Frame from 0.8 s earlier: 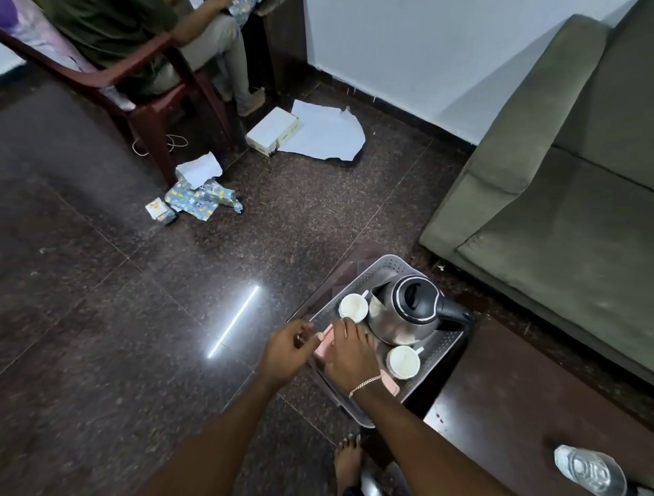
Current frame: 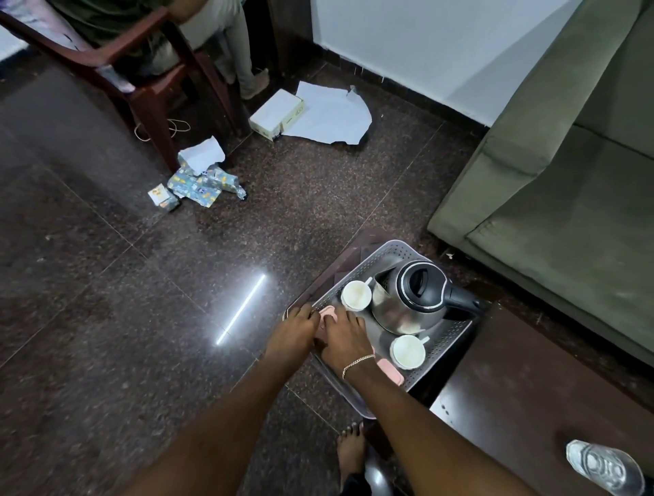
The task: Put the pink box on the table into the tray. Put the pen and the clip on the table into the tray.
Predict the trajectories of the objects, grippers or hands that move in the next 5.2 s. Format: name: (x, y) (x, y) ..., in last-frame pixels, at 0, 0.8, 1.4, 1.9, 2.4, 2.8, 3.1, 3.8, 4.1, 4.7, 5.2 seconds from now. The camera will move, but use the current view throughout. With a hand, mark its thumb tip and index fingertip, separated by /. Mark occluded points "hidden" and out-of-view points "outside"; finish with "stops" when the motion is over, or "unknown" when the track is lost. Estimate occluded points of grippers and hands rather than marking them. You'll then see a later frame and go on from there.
bunch of pens: hidden outside outside outside outside (457, 420) (372, 373) (364, 346) (368, 346) (366, 362) (366, 362)
blue clip: hidden outside outside outside outside (492, 448) (396, 393) (382, 379) stops
left hand: (315, 340)/(315, 324) (501, 464)/(508, 404) outside outside outside (470, 438)/(451, 421) (380, 384)/(363, 374) (359, 361)/(355, 354) (369, 363)/(362, 354) (504, 468)/(515, 422) outside
right hand: (319, 343)/(326, 320) (509, 470)/(527, 426) outside outside outside (494, 489)/(505, 452) (394, 427)/(408, 399) (382, 411)/(394, 392) (383, 413)/(398, 391) (501, 484)/(521, 447) outside

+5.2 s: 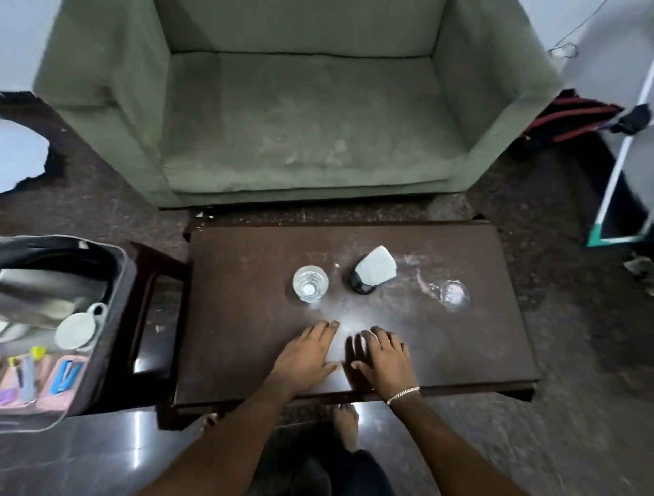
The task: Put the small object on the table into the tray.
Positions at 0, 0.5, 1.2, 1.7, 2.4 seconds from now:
small round white object: (395, 351) (388, 353) (231, 317) outside outside
left hand: (339, 363)/(335, 318) (364, 363)/(360, 330) (218, 334)/(217, 322) outside outside
right hand: (355, 367)/(364, 337) (394, 358)/(390, 347) (231, 323)/(221, 309) outside outside

